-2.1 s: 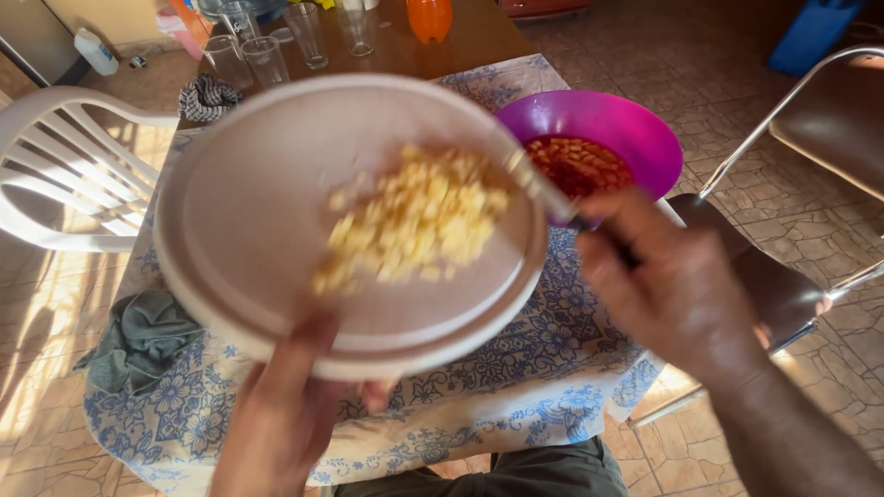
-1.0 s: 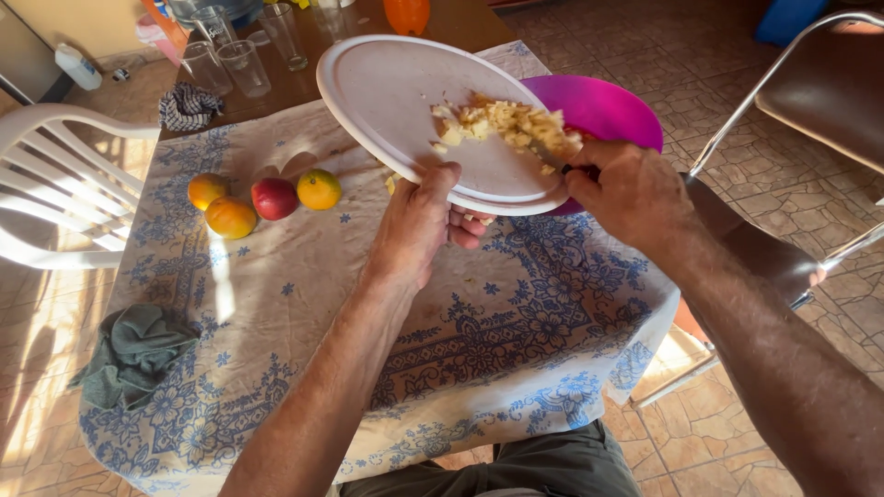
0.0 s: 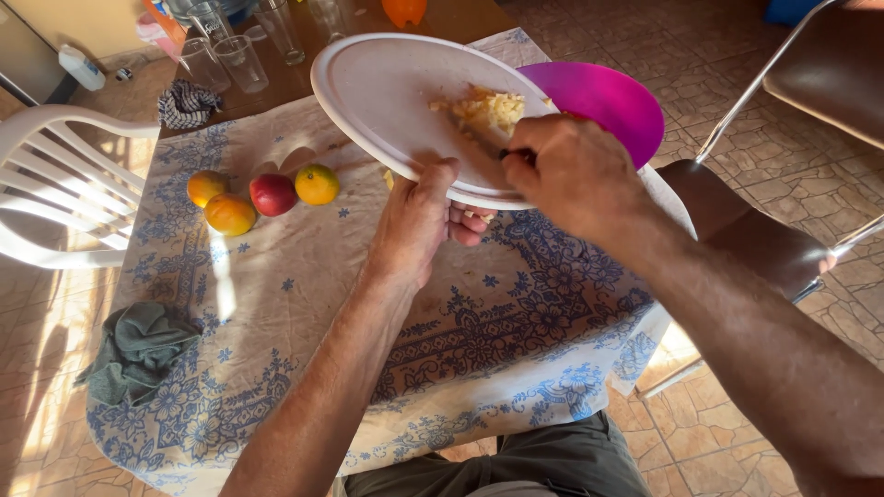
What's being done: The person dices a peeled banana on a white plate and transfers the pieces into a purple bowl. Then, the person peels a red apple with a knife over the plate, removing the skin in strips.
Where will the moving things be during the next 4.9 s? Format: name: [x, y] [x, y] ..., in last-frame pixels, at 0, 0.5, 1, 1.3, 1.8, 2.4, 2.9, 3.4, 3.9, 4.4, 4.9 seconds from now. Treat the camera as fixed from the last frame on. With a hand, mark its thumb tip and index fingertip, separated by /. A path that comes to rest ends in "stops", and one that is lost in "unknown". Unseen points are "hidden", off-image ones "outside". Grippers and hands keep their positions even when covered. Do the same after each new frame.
round white plate: [439, 121] [440, 126] [433, 130] [432, 132] [435, 134] [435, 136] [428, 137] [425, 142] [423, 138] [409, 137] [388, 130]
black-handled knife: [495, 145] [560, 128] [480, 145] [479, 136] [565, 117] [488, 100] [578, 136] [574, 126] [522, 189] [575, 146] [556, 175]
diced banana pieces: [490, 110] [514, 107] [487, 106] [487, 104] [552, 125] [555, 125] [558, 125] [562, 136] stops
left hand: [452, 163]/[474, 185] [447, 168]/[472, 190] [446, 172]/[479, 195] [445, 176]/[477, 195] [443, 179]/[477, 203] [446, 182]/[478, 205] [439, 186]/[471, 206] [434, 190]/[468, 210] [434, 191]/[469, 212] [420, 192]/[455, 211] [413, 192]/[445, 208]
right hand: [511, 174]/[506, 170] [564, 136]/[568, 133] [497, 162]/[504, 170] [493, 151]/[495, 145] [564, 117]/[600, 116] [493, 123]/[504, 129] [563, 129]/[593, 148] [562, 145]/[582, 149] [537, 209]/[550, 218] [578, 159]/[593, 167] [567, 187]/[589, 203]

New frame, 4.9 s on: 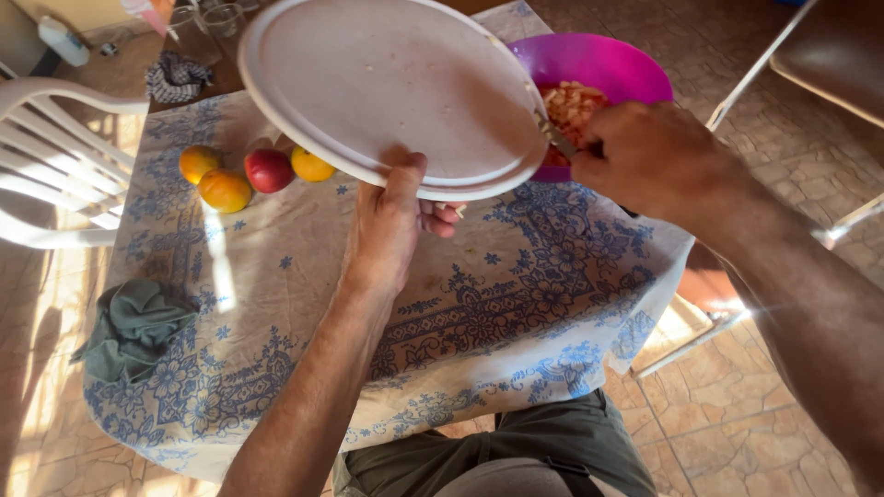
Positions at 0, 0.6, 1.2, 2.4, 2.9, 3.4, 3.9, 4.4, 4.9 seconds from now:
round white plate: [394, 94] [378, 84] [380, 81] [363, 118] [327, 309] [346, 339] [365, 332] [387, 292] [389, 290]
black-handled knife: [566, 145] [559, 155] [559, 156] [591, 89] [646, 150] [687, 125] [649, 159] [585, 254] [520, 262]
left hand: [420, 161]/[452, 179] [419, 157]/[448, 177] [422, 158]/[451, 181] [377, 205]/[422, 234] [315, 415]/[333, 388] [333, 430]/[331, 397] [356, 410]/[396, 414] [387, 362]/[449, 430] [283, 297]/[287, 278]
right hand: [579, 157]/[599, 175] [568, 169]/[601, 191] [570, 171]/[590, 196] [599, 119]/[609, 122] [671, 161]/[672, 153] [721, 125]/[712, 128] [691, 165]/[696, 179] [612, 270]/[612, 272] [542, 280]/[534, 284]

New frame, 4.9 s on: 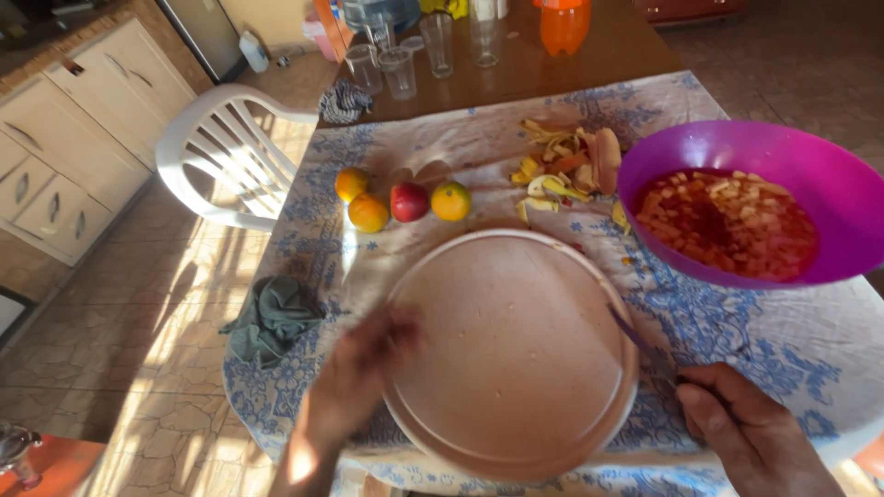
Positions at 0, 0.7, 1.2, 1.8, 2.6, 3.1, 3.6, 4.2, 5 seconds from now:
black-handled knife: [660, 366] [595, 356] [595, 277] [516, 267] [507, 284] [501, 289] [503, 265] [499, 268] [504, 277]
red apple: [409, 202] [411, 195] [416, 183] [499, 288] [496, 307] [493, 296] [495, 281] stops
left hand: [419, 342]/[422, 321] [421, 215]/[406, 169] [424, 212]/[408, 168] [499, 325]/[507, 261] [500, 338]/[514, 284] [503, 330]/[504, 266] [511, 321]/[497, 261] [516, 330]/[504, 265] [527, 326]/[506, 268]
right hand: [687, 395]/[674, 395] [624, 391]/[606, 361] [602, 311]/[590, 308] [506, 324]/[541, 287] [504, 341]/[539, 301] [501, 320]/[539, 306] [505, 307]/[542, 295] [504, 320]/[543, 302] [502, 306]/[537, 306]

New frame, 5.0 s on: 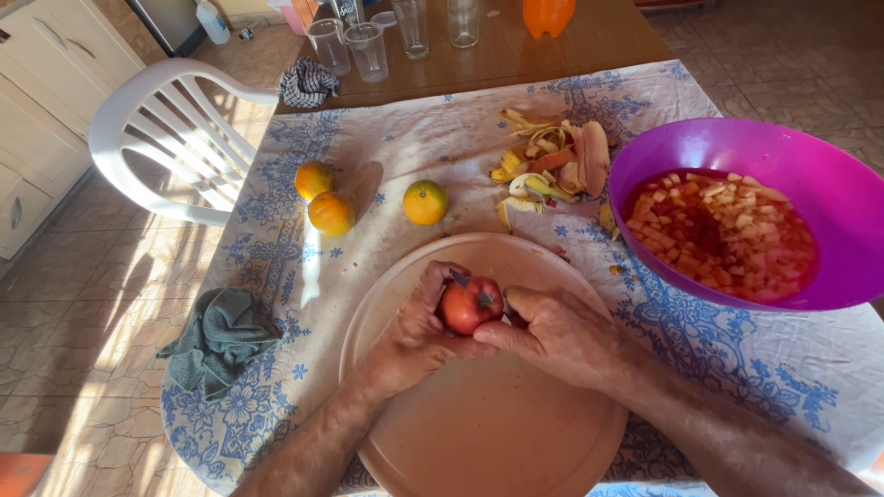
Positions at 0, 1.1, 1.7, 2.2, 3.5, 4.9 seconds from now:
black-handled knife: [483, 295] [491, 289] [494, 282] [485, 286] [489, 283] [510, 296]
right hand: [481, 330]/[520, 329] [477, 326]/[511, 323] [477, 311]/[504, 322] [483, 320]/[493, 336] [483, 331]/[536, 329] [491, 323]/[526, 332]

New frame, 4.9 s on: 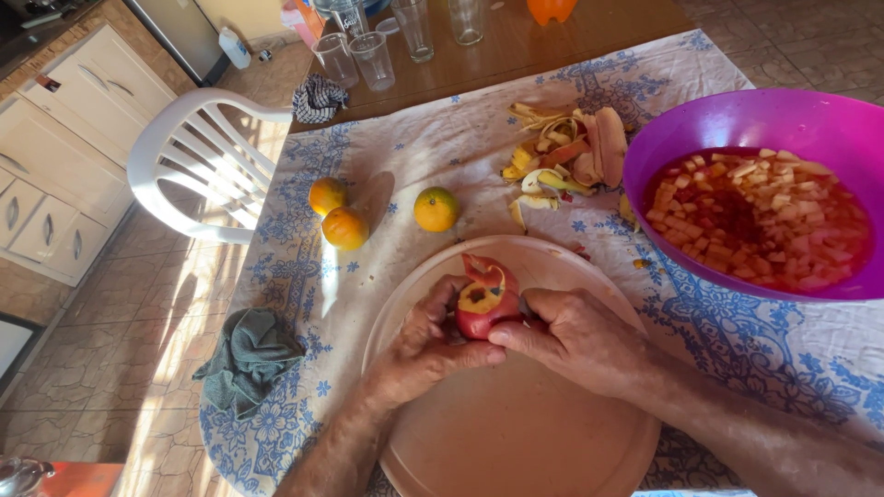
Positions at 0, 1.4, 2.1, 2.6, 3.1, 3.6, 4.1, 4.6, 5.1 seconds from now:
black-handled knife: [519, 304] [488, 284] [482, 287] [489, 285] [498, 277] [498, 278] [491, 292] [494, 287] [501, 283]
left hand: [510, 360]/[497, 293] [502, 354]/[486, 296] [497, 354]/[483, 293] [500, 348]/[479, 288] [495, 348]/[486, 277] [501, 349]/[476, 294] [488, 353]/[485, 288] [498, 355]/[475, 303] [500, 349]/[474, 298]
right hand: [500, 333]/[539, 340] [496, 323]/[526, 346] [498, 312]/[494, 340] [496, 326]/[509, 328] [500, 326]/[531, 334] [498, 325]/[542, 330] [498, 322]/[513, 347] [497, 329]/[523, 338] [496, 326]/[528, 324]

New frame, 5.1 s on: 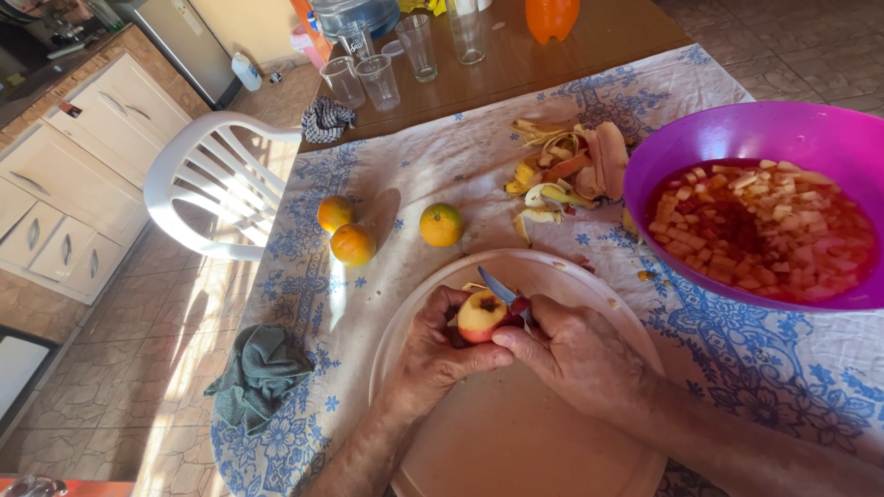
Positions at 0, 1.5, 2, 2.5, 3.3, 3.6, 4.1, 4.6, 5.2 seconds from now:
black-handled knife: [506, 294] [496, 299] [498, 299] [496, 304] [500, 298] [495, 303] [489, 311] [502, 294] [508, 303]
left hand: [505, 359]/[479, 309] [511, 359]/[476, 310] [510, 374]/[496, 302] [506, 362]/[480, 309] [503, 373]/[494, 297] [507, 370]/[489, 307] [506, 369]/[474, 313] [508, 385]/[490, 309] [507, 375]/[482, 288]
right hand: [502, 336]/[533, 334] [505, 328]/[512, 316] [500, 349]/[525, 328] [497, 339]/[534, 321] [505, 349]/[526, 336] [501, 347]/[532, 331] [503, 334]/[505, 333] [505, 347]/[514, 340] [498, 359]/[545, 340]

